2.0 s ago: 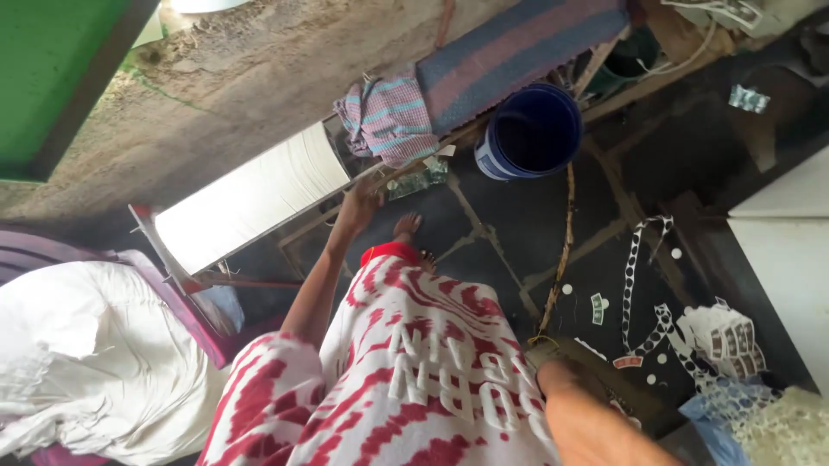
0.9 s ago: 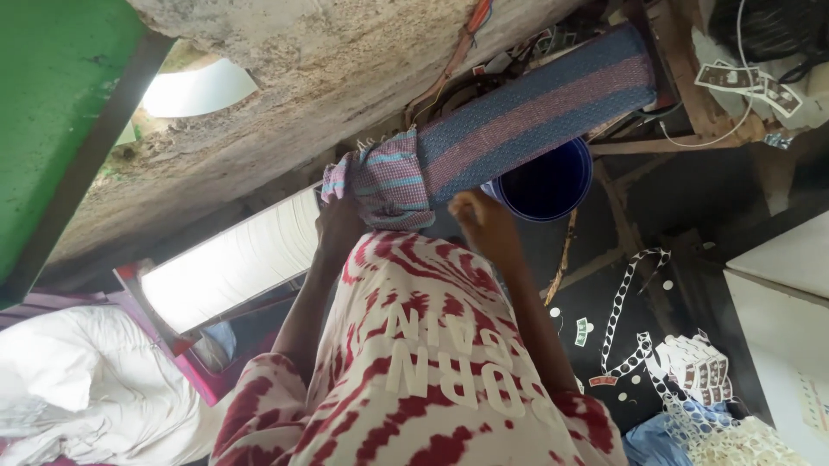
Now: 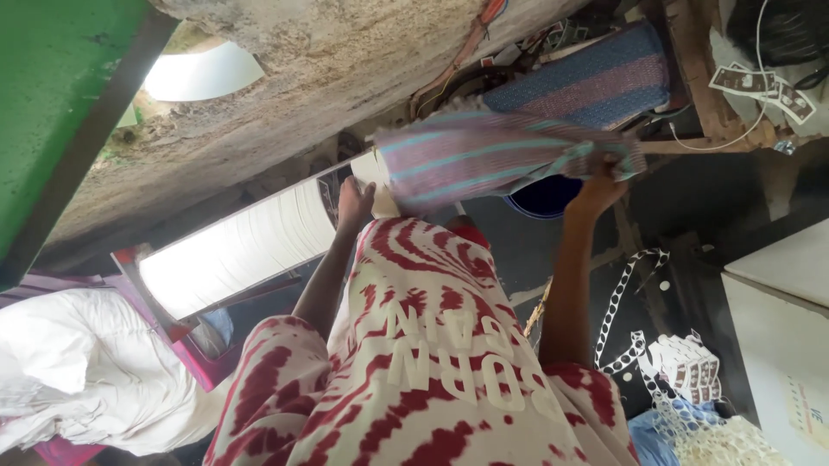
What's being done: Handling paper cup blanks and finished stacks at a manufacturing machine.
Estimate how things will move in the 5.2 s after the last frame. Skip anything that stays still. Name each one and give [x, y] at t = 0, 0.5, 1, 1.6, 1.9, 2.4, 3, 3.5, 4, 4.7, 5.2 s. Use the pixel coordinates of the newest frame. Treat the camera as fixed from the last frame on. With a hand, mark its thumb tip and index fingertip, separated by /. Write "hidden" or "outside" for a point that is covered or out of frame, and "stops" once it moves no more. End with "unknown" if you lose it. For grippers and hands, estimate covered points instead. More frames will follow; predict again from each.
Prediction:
checked pink and teal cloth: [499, 155] [512, 152] [614, 293] [666, 187] [589, 167] stops
stack of white paper cup blanks: [376, 181] [380, 180] [366, 185] [364, 189] [355, 192] [321, 187] [466, 230] [570, 409] outside outside outside
left hand: [372, 182]/[353, 177] [392, 188]/[359, 182] [377, 190]/[355, 189] [370, 196]/[349, 198] [365, 196]/[345, 199] [324, 194]/[314, 190] [455, 222]/[467, 210] [545, 389]/[564, 373] outside outside outside
right hand: [603, 157]/[604, 148] [628, 153]/[626, 147] [654, 256]/[671, 251] [689, 208]/[736, 205] [414, 216]/[421, 208] [394, 228]/[401, 197] [534, 245]/[538, 221] [570, 412]/[578, 415] outside outside outside

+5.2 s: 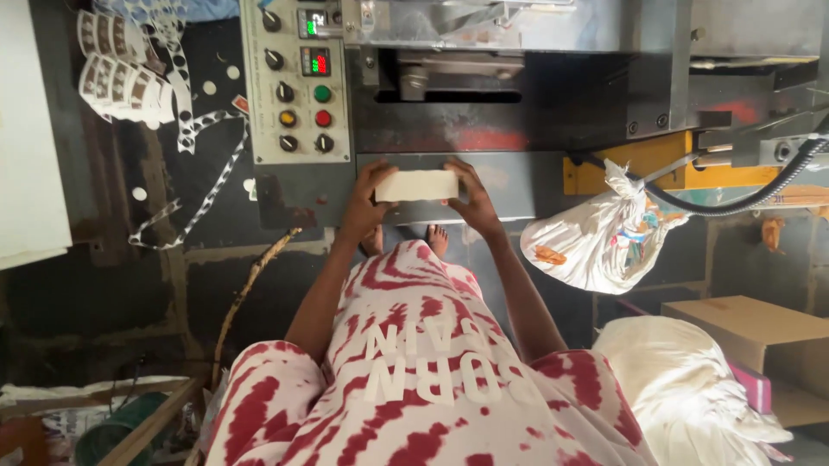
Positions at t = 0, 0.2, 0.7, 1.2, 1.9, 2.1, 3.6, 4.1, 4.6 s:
stack of white paper cup blanks: [416, 185] [412, 182] [382, 168] [392, 177] [384, 173] [384, 173] [392, 173] [382, 173] [382, 173]
left hand: [400, 205]/[397, 171] [391, 206]/[381, 163] [348, 176]/[333, 168] [386, 201]/[381, 179] [413, 226]/[411, 205] [424, 226]/[423, 211] [388, 197]/[388, 173] [419, 226]/[414, 200] [425, 224]/[429, 208]
right hand: [438, 204]/[443, 167] [435, 203]/[444, 165] [410, 167]/[417, 144] [416, 195]/[402, 178] [436, 223]/[434, 201] [444, 221]/[443, 204] [422, 188]/[403, 173] [442, 220]/[439, 191] [448, 224]/[453, 207]

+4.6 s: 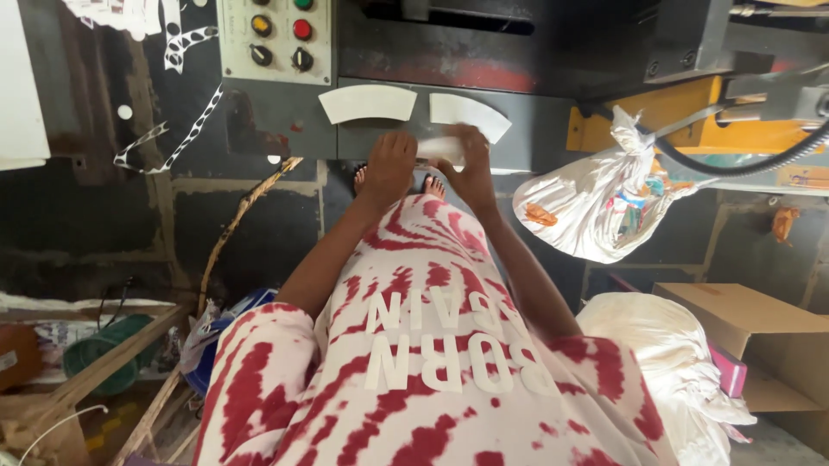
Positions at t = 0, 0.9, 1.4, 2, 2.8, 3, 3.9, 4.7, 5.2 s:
left hand: [410, 165]/[415, 149] [365, 108]/[357, 83] [368, 133]/[364, 102] [399, 161]/[397, 135] [475, 111]/[477, 94] [442, 109]/[452, 81] [370, 143]/[364, 117] [395, 167]/[399, 148] [472, 110]/[459, 87]
right hand: [433, 168]/[440, 149] [410, 108]/[408, 84] [405, 130]/[389, 106] [431, 161]/[428, 131] [496, 115]/[499, 105] [485, 115]/[514, 95] [409, 138]/[395, 114] [429, 165]/[428, 141] [499, 115]/[508, 115]

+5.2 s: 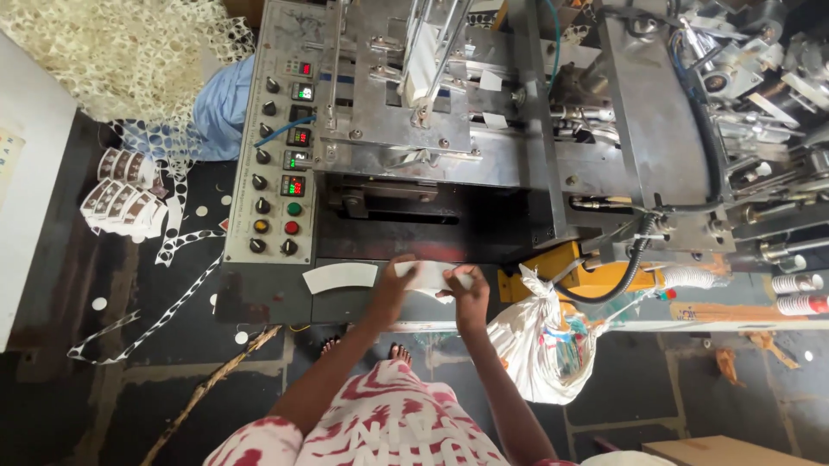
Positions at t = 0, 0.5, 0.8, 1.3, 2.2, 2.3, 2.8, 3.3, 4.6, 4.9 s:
left hand: [422, 275]/[411, 261] [377, 262]/[370, 250] [325, 286]/[326, 271] [350, 305]/[346, 286] [399, 301]/[401, 284] [417, 292]/[415, 270] [385, 271]/[381, 256] [331, 289]/[332, 272] [361, 325]/[362, 310] [394, 294]/[397, 280]
right hand: [443, 278]/[449, 277] [424, 280]/[436, 267] [356, 290]/[349, 273] [377, 305]/[366, 284] [424, 292]/[431, 281] [440, 283]/[448, 276] [424, 277]/[434, 258] [366, 284]/[353, 269] [393, 321]/[392, 303] [422, 286]/[437, 272]

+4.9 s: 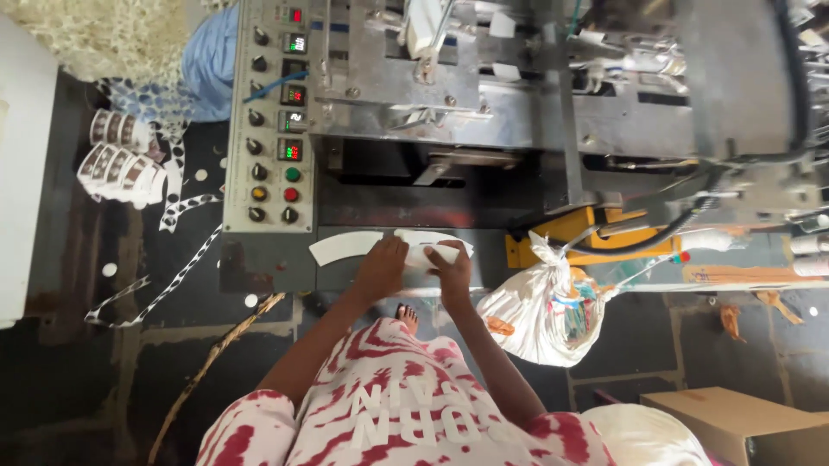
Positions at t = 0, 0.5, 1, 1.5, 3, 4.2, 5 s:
stack of white paper cup blanks: [346, 246] [346, 246] [349, 262] [369, 281] [443, 246] [490, 302] [442, 243]
left hand: [398, 266]/[400, 252] [424, 241]/[412, 223] [341, 274]/[335, 248] [362, 300]/[364, 272] [424, 243]/[415, 218] [483, 240]/[484, 236] [418, 233]/[415, 214]
right hand: [426, 258]/[441, 243] [449, 241]/[470, 226] [368, 271]/[356, 253] [388, 295]/[381, 267] [461, 255]/[490, 236] [519, 310]/[531, 294] [458, 250]/[474, 243]

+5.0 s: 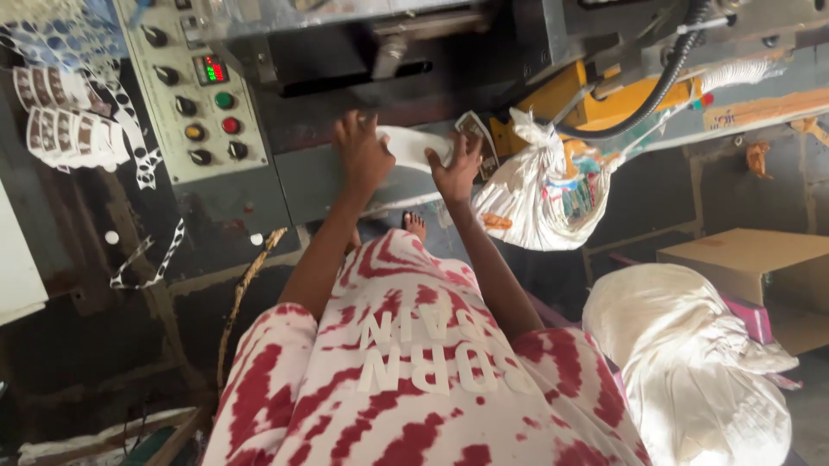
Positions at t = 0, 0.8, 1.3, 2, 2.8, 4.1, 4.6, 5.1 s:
stack of white paper cup blanks: [414, 148] [396, 175] [397, 176] [395, 180] [390, 186] hidden hidden outside
left hand: [385, 142]/[375, 120] [375, 205]/[369, 162] [376, 194]/[358, 159] [355, 193]/[359, 159] [367, 207]/[360, 177] unknown
right hand: [432, 152]/[449, 139] [419, 198]/[425, 159] [414, 192]/[431, 151] [423, 186]/[428, 154] [418, 199]/[419, 160] [436, 168]/[446, 152] [441, 170]/[448, 158] [432, 178]/[433, 170]

